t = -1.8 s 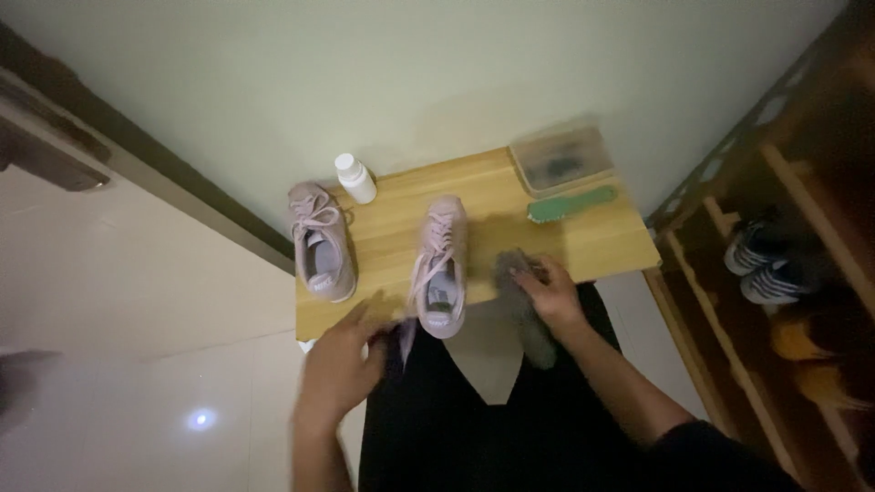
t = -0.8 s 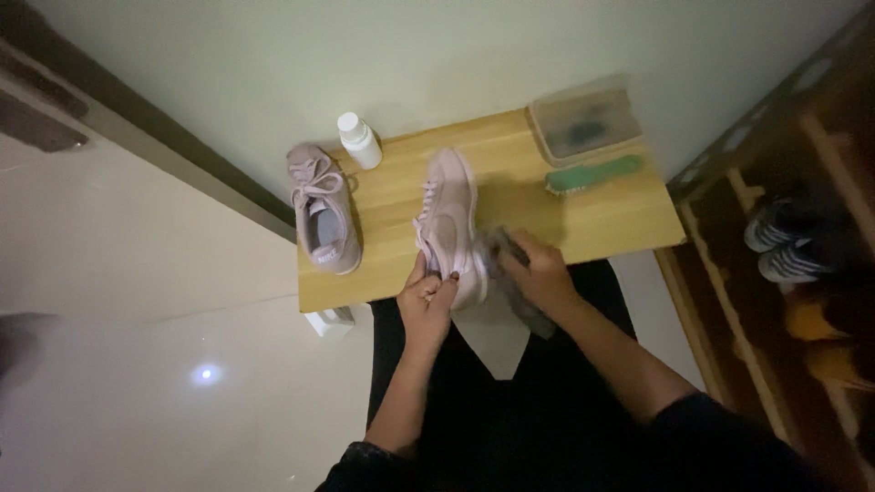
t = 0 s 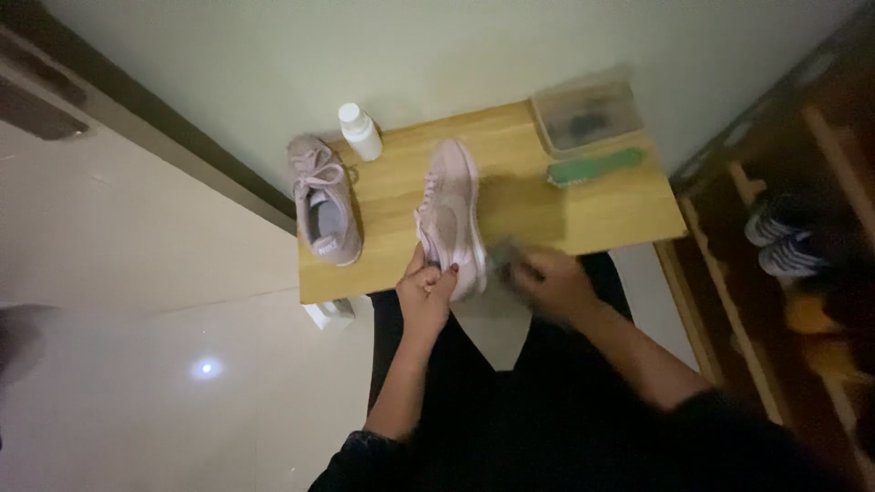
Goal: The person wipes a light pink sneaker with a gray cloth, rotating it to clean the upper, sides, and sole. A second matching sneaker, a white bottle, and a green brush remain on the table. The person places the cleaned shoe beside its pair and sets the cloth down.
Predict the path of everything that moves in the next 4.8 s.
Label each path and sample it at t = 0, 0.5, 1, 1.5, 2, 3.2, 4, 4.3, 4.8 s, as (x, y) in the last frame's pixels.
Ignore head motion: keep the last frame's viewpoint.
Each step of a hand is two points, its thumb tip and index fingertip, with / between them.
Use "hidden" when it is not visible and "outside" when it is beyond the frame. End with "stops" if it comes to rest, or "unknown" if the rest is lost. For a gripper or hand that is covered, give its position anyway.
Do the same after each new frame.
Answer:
light pink sneaker: (450, 216) (452, 216) (456, 214) (453, 209) (459, 215) (463, 213) (462, 209) (467, 219) (468, 210)
gray cloth: (509, 267) (500, 280) (498, 218) (509, 217) (516, 226) (524, 256) (522, 263) (524, 268) (519, 258)
left hand: (448, 268)/(445, 267) (451, 269)/(442, 289) (461, 271)/(448, 287) (454, 262)/(445, 276) (455, 269)/(450, 272) (453, 269)/(457, 270) (453, 256)/(445, 279) (453, 261)/(450, 257) (459, 263)/(453, 243)
right hand: (513, 270)/(520, 262) (497, 280)/(517, 277) (499, 229)/(509, 224) (507, 205)/(507, 181) (506, 214)/(515, 216) (516, 233)/(509, 223) (503, 236)/(498, 237) (505, 235)/(505, 245) (509, 227)/(508, 219)

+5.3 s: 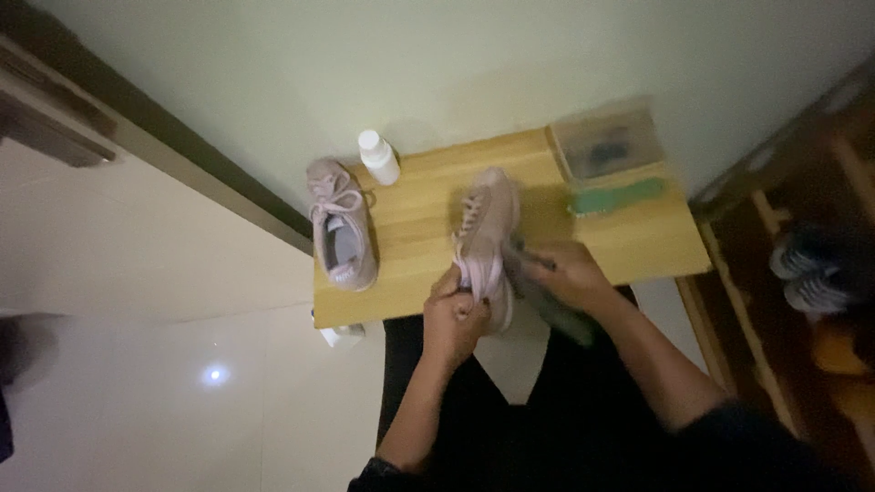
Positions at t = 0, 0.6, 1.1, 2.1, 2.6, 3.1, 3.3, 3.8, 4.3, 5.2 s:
gray cloth: (540, 294) (547, 295) (543, 300) (542, 302) (547, 306) (538, 323) (553, 293) (542, 318) (549, 323) (530, 275)
left hand: (481, 296)/(476, 289) (480, 303)/(474, 279) (486, 302)/(483, 306) (488, 299)/(483, 310) (480, 304)/(475, 293) (481, 295)/(471, 316) (485, 296)/(468, 323) (489, 298)/(475, 323) (492, 301)/(491, 303) (478, 306)/(461, 329)
right hand: (525, 265)/(524, 261) (538, 263)/(537, 264) (524, 262)/(537, 277) (527, 261)/(542, 277) (529, 269)/(540, 280) (511, 288)/(522, 292) (554, 260)/(557, 269) (524, 283)/(528, 280) (526, 277)/(535, 295) (533, 233)/(533, 241)

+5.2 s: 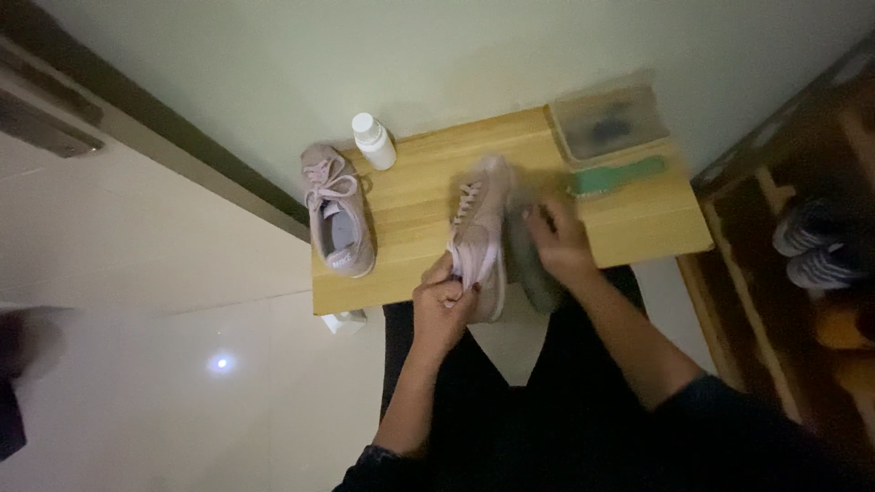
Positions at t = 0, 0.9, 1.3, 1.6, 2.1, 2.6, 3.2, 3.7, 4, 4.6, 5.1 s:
light pink sneaker: (480, 234) (469, 231) (474, 232) (470, 230) (486, 229) (477, 230) (481, 225) (499, 238) (499, 237) (500, 232) (490, 229)
gray cloth: (528, 253) (526, 310) (536, 206) (522, 286) (535, 325) (534, 235) (529, 265) (544, 220) (544, 239) (553, 250) (539, 265)
left hand: (475, 285)/(459, 309) (468, 285)/(449, 311) (470, 282)/(449, 310) (470, 283)/(447, 310) (473, 284)/(451, 309) (476, 283)/(482, 278) (499, 280)/(495, 279) (507, 291)/(508, 288) (506, 294)/(506, 286) (500, 290)/(504, 288) (491, 288)/(490, 282)
right hand: (529, 210)/(530, 218) (507, 263)/(497, 274) (530, 163)/(526, 169) (512, 238)/(509, 243) (521, 298)/(511, 283) (539, 204)/(529, 191) (514, 220)/(505, 221) (542, 170)/(537, 181) (532, 198)/(526, 209) (538, 209)/(534, 207) (515, 217)/(512, 218)

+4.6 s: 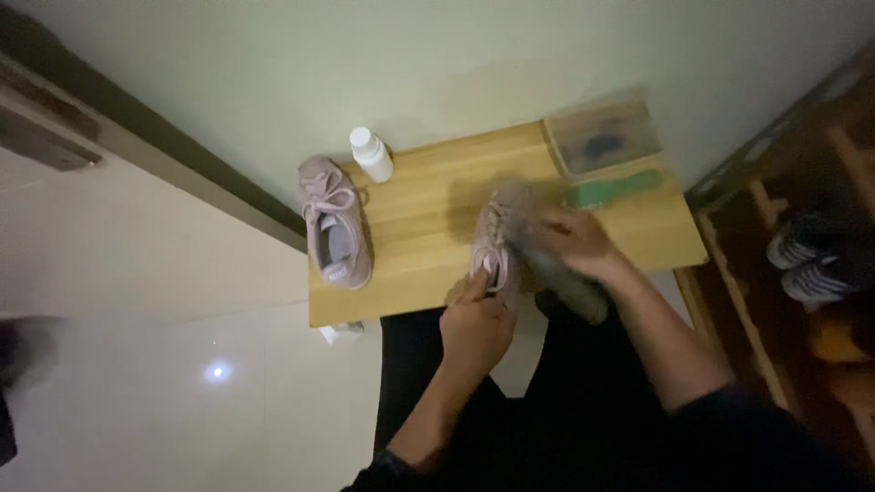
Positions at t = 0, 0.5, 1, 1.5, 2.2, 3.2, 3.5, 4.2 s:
light pink sneaker: (498, 250) (488, 248) (482, 248) (471, 249) (463, 251) (471, 264) (490, 259) (497, 243)
gray cloth: (551, 269) (537, 285) (523, 287) (533, 247) (484, 211) (486, 240) (493, 223) (491, 277)
left hand: (498, 309)/(501, 307) (489, 307)/(487, 301) (491, 301)/(491, 318) (475, 284)/(478, 307) (493, 296)/(494, 281) (515, 306)/(515, 300) (521, 318)/(523, 314) (535, 318)/(528, 316)
right hand: (535, 229)/(531, 226) (513, 236)/(510, 237) (514, 241)/(514, 255) (535, 204)/(531, 205) (492, 197)/(491, 199) (483, 262)/(489, 244) (499, 222)/(494, 205) (510, 279)/(512, 267)

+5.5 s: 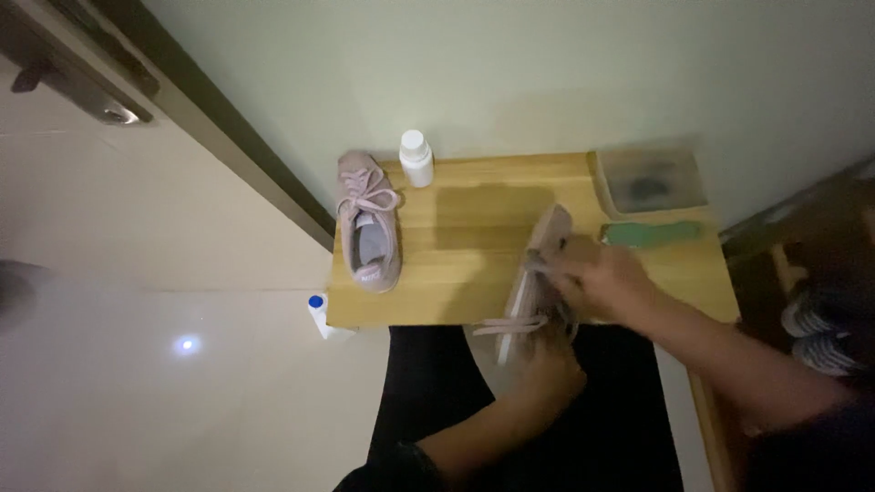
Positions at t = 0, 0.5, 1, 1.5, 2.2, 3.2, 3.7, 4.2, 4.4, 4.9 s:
light pink sneaker: (535, 286) (534, 277) (531, 284) (514, 281) (515, 277) (499, 267) (525, 299) (533, 297) (546, 301) (545, 303)
gray cloth: (547, 273) (540, 281) (550, 246) (538, 262) (556, 260) (564, 304) (592, 305) (585, 325) (641, 299) (643, 296)
left hand: (542, 369)/(551, 358) (564, 356)/(567, 344) (555, 367)/(562, 353) (560, 336)/(550, 358) (540, 333)/(538, 348) (504, 327)/(506, 340) (507, 284)/(502, 300) (557, 336)/(536, 301) (557, 331)/(546, 306) (560, 334)/(544, 306)
right hand: (561, 269)/(541, 261) (545, 286)/(536, 277) (546, 243)/(543, 229) (536, 261)/(535, 247) (549, 258)/(542, 230) (551, 284)/(554, 265) (581, 291)/(594, 271) (586, 332)/(596, 312) (646, 291)/(655, 293) (628, 289)/(649, 277)

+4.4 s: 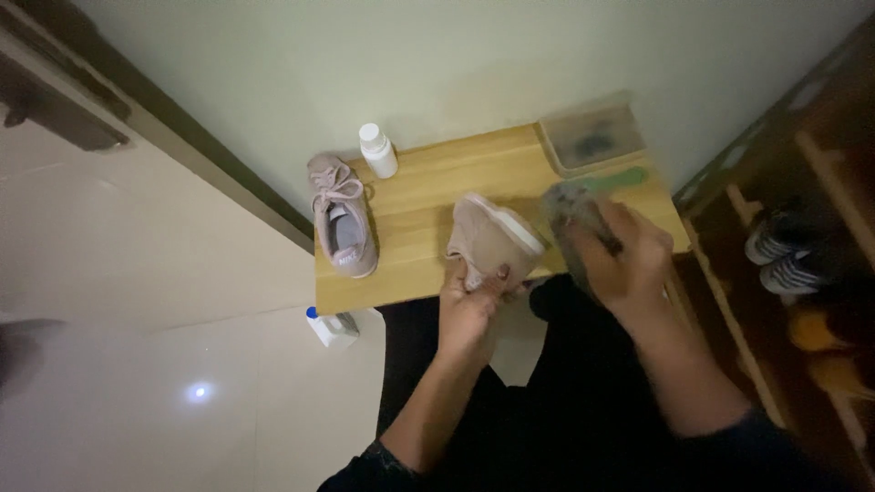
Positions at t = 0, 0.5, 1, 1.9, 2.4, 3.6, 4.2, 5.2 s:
light pink sneaker: (492, 242) (496, 248) (486, 249) (489, 253) (486, 266) (474, 246) (475, 247) (482, 245)
gray cloth: (573, 225) (573, 223) (543, 257) (545, 298) (567, 270) (489, 223) (525, 286) (527, 227)
left hand: (505, 265)/(495, 247) (510, 270)/(497, 252) (507, 278)/(491, 261) (524, 306)/(507, 277) (502, 323)/(498, 304) (480, 292)/(487, 289) (480, 297)/(488, 298) (487, 297)/(492, 296)
right hand: (576, 217)/(583, 218) (560, 218)/(576, 205) (544, 259)/(561, 238) (556, 305)/(569, 279) (564, 263)/(571, 254) (488, 215)/(501, 209) (501, 277)/(498, 258) (513, 222)/(515, 191)

